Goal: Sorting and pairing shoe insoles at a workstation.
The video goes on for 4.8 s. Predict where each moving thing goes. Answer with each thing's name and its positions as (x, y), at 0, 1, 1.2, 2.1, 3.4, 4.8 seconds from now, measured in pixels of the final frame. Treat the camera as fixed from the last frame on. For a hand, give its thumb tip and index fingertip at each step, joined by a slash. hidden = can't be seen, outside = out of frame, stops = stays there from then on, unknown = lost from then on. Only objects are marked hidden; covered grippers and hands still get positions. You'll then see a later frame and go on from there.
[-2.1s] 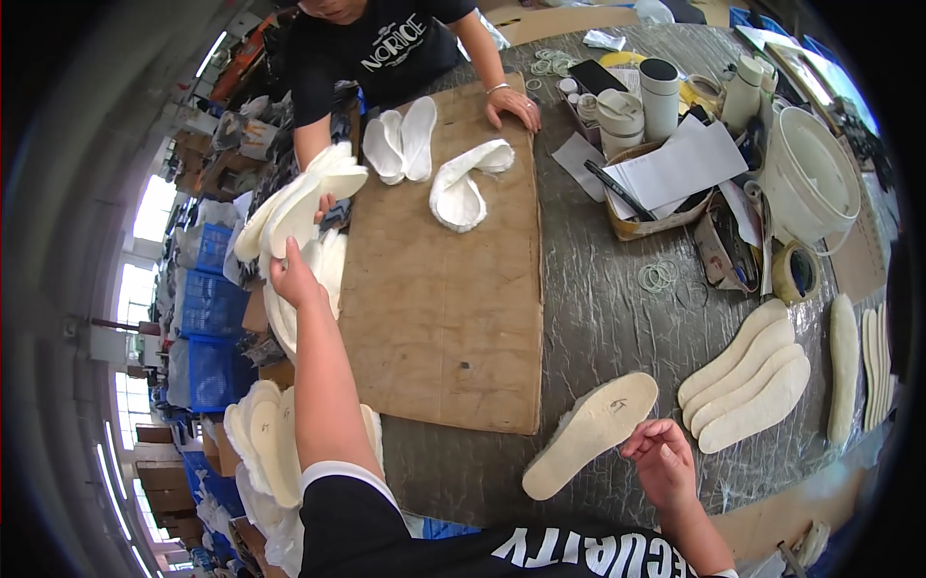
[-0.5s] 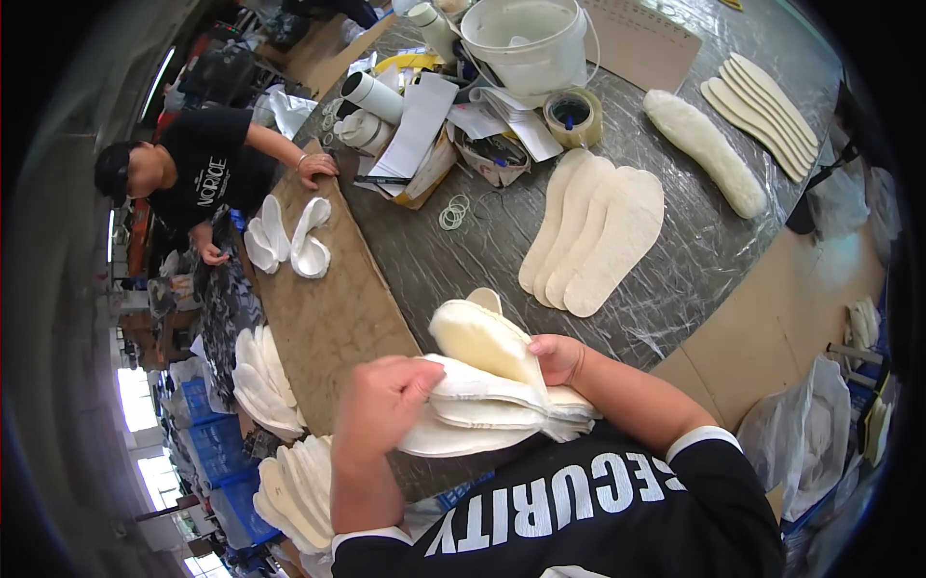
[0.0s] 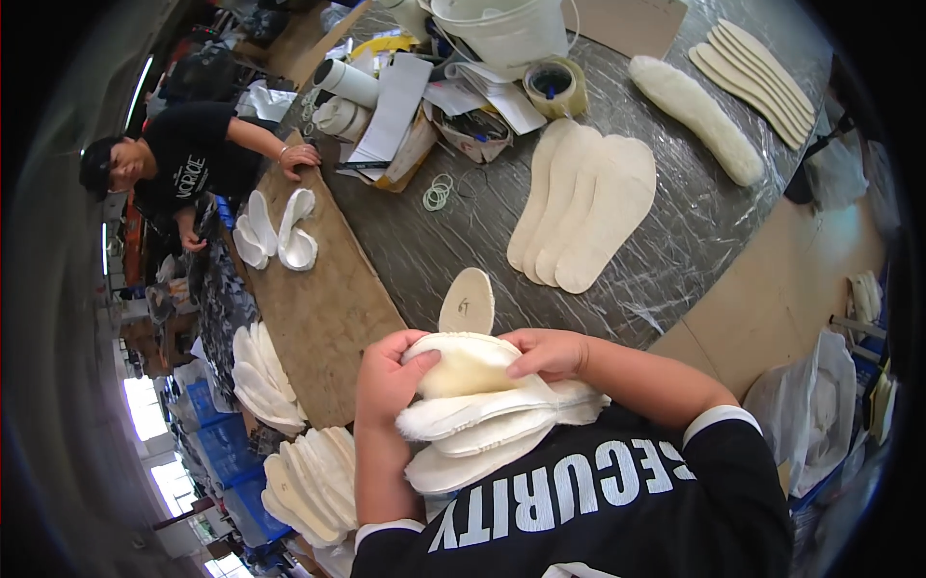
bundle of cream fleece insoles: (485, 409) (483, 429) (490, 424) (619, 353) (501, 400) (484, 424)
left hand: (435, 354)/(437, 344) (448, 414)/(433, 379) (448, 386)/(443, 369) (576, 355)/(557, 321) (448, 337)/(449, 316) (446, 389)/(451, 382)
right hand: (505, 372)/(470, 374) (504, 392)/(489, 382) (511, 381)/(497, 377) unknown

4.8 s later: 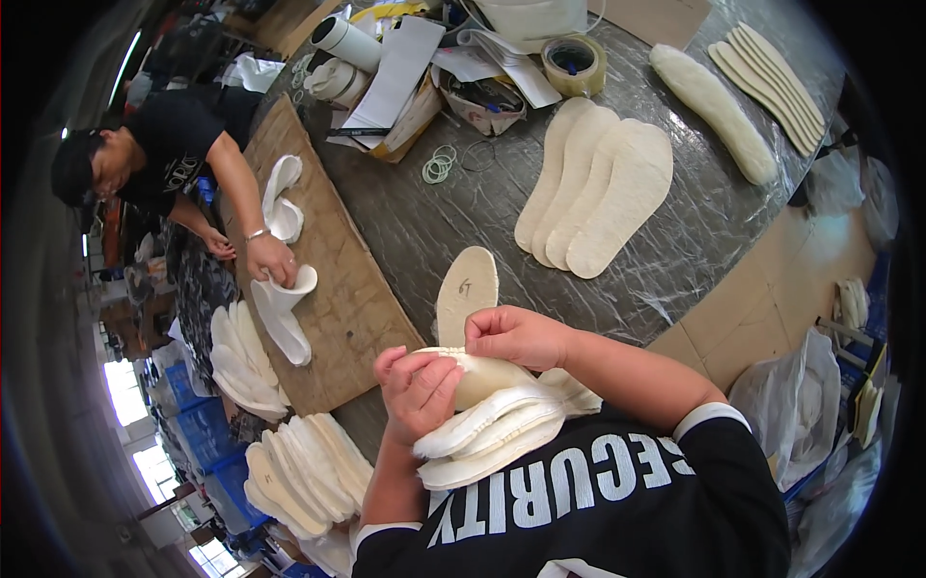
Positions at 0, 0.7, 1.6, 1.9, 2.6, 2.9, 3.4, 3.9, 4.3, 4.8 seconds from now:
bundle of cream fleece insoles: (492, 416) (501, 406) (514, 398) (513, 396) (519, 395) (517, 398) (518, 399) (513, 407) stops
left hand: (451, 378)/(458, 370) (466, 356)/(456, 338) (464, 354)/(459, 347) (457, 352)/(460, 341) (475, 349)/(474, 339) (474, 348)/(475, 342) (476, 358)/(479, 362) (463, 353)/(463, 362) (459, 339)/(457, 346) (465, 354)/(446, 327)
right hand: (470, 348)/(476, 356) (473, 325)/(479, 337) (484, 327)/(495, 335) (489, 330)/(497, 335) (489, 332)/(500, 336) (487, 332)/(498, 333) (488, 330)/(495, 331) (475, 327)/(475, 331) (493, 378)/(470, 355) (499, 376)/(476, 359)

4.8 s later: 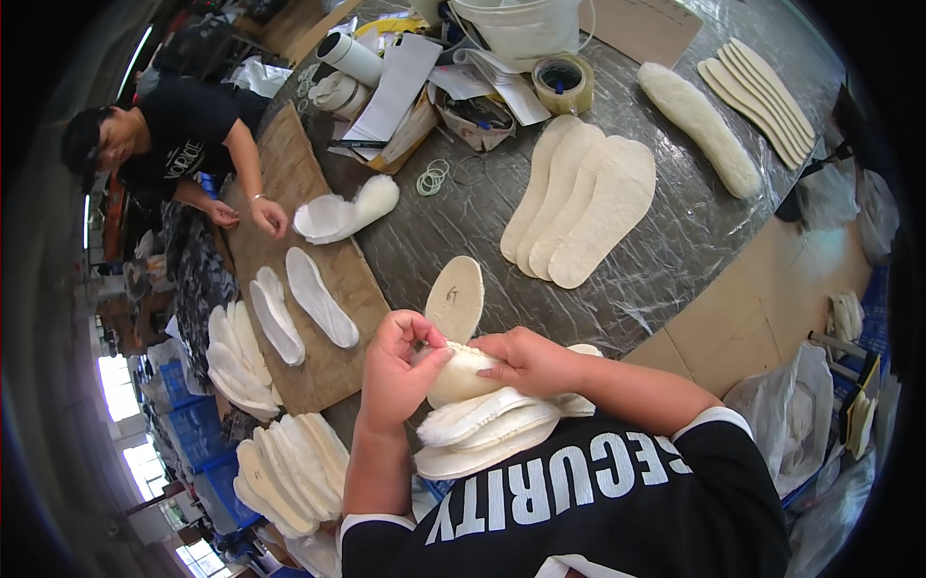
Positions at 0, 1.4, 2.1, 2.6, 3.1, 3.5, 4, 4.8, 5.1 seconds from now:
bundle of cream fleece insoles: (489, 412) (482, 416) (492, 413) (503, 409) (510, 409) (507, 408) (499, 411) (479, 395) (488, 417)
left hand: (447, 354)/(430, 328) (445, 386)/(422, 369) (451, 373)/(441, 372) (456, 374)/(448, 375) (471, 387)/(462, 389) (465, 378)/(453, 387) (452, 359)/(438, 370) (424, 340)/(420, 334) (459, 380)/(450, 363)
right hand: (479, 377)/(458, 361) (500, 381)/(469, 366) (456, 353)/(473, 356) (469, 363)/(476, 354) (482, 363)/(487, 356) (476, 348)/(479, 342) (476, 365)/(482, 360) (502, 359)/(478, 343) (491, 373)/(466, 358)

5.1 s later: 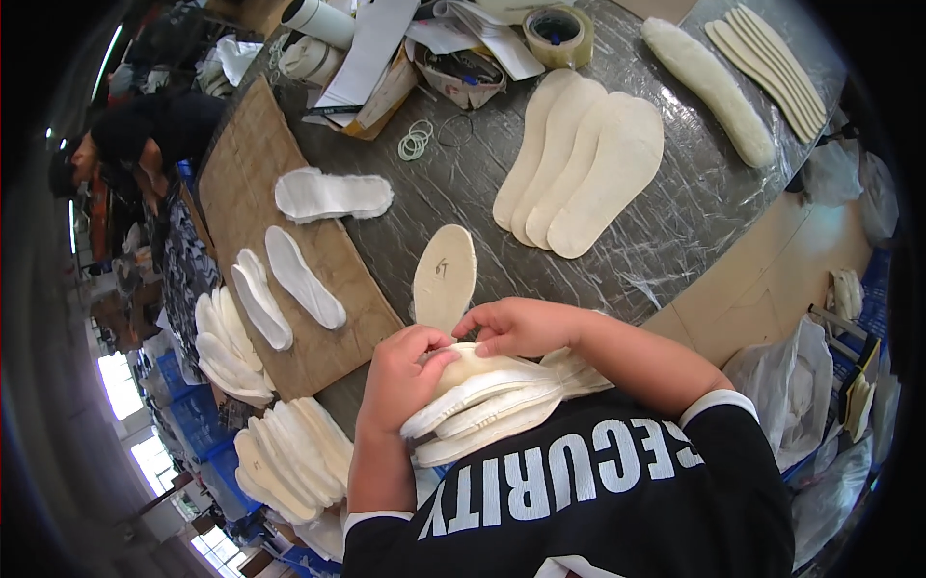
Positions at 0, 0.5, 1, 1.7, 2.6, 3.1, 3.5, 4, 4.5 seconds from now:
bundle of cream fleece insoles: (485, 402) (493, 404) (497, 393) (502, 389) (477, 363) (483, 269) (488, 287) (488, 287) (495, 282)
left hand: (452, 363)/(441, 346) (457, 376)/(456, 355) (458, 373)/(448, 343) (460, 355)/(453, 344) (399, 321)/(418, 312) (352, 354)/(376, 308) (431, 344)/(426, 272) (471, 347)/(440, 269) (412, 291)/(432, 266)
right hand: (486, 354)/(458, 337) (491, 376)/(478, 371) (493, 359)/(486, 356) (476, 355)/(481, 346) (520, 396)/(484, 308) (528, 275)/(488, 253) (551, 254)/(475, 268) (549, 251)/(473, 260) (547, 253)/(493, 258)

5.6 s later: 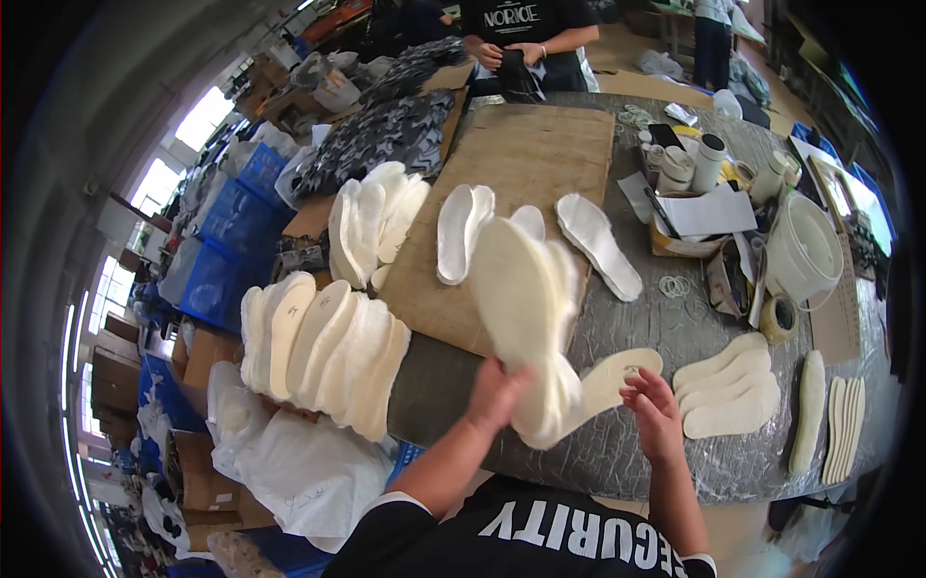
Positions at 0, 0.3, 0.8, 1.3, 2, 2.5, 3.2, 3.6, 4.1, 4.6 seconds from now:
bundle of cream fleece insoles: (527, 321) (341, 259) (270, 195) (314, 225) (320, 218) stops
cream fleece insole marked 6T: (608, 381) (608, 381) (608, 381) (608, 381) (610, 381) (630, 398) (631, 419) (624, 437) (616, 452) (592, 450)
left hand: (531, 373)/(527, 346) (312, 262)/(338, 244) (261, 195)/(272, 193) (311, 215)/(313, 223) (593, 373)/(591, 358) (592, 370)/(594, 387) (575, 374)/(579, 382) (557, 409)/(563, 398) (561, 454)/(577, 427) (558, 453)/(573, 430)
right hand: (642, 397)/(645, 370) (644, 420)/(646, 414) (663, 450)/(663, 449) (643, 446)/(645, 445) (613, 402)/(621, 395) (599, 401)/(607, 391) (614, 411)/(623, 408) (593, 449)/(608, 434) (614, 464)/(617, 451) (620, 453)/(617, 446)

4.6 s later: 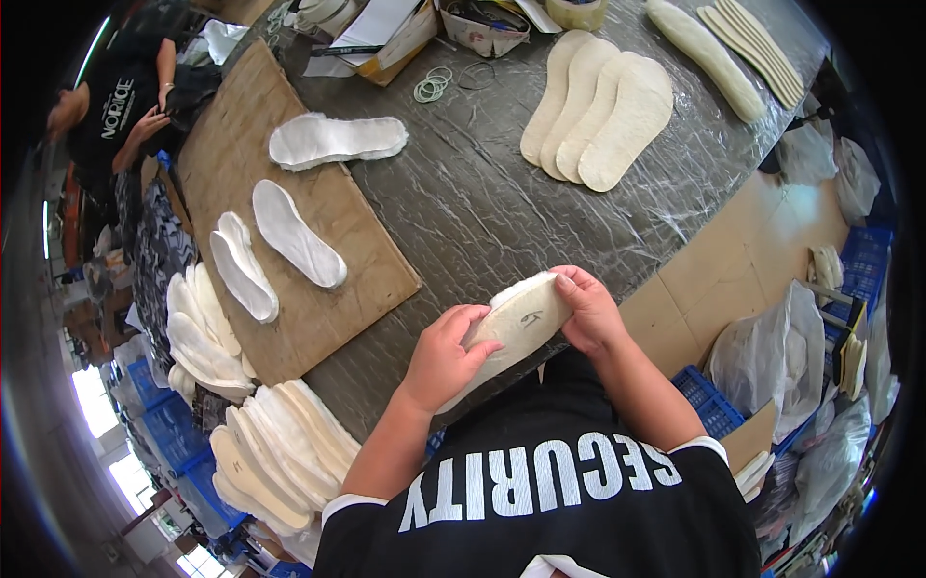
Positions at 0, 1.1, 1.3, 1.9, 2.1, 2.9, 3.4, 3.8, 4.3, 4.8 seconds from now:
cream fleece insole marked 6T: (506, 332) (498, 280) (500, 274) (499, 269) (495, 271) (426, 279) (421, 270) (430, 229) (279, 185) (234, 163)
left hand: (497, 347)/(485, 313) (437, 264)/(465, 258) (485, 283)/(485, 280) (439, 287)/(479, 289) (460, 298)/(480, 297) (421, 332)/(465, 313) (422, 330)/(462, 311) (402, 300)/(388, 263) (271, 176)/(261, 171) (223, 152)/(211, 159)
right hand: (557, 277)/(549, 273) (508, 216)/(483, 229) (521, 206)/(490, 217) (510, 231)/(475, 243) (504, 233)/(470, 245) (426, 270)/(439, 207) (426, 262)/(431, 197) (451, 164)/(423, 164) (345, 158)/(343, 165) (492, 220)/(484, 187)

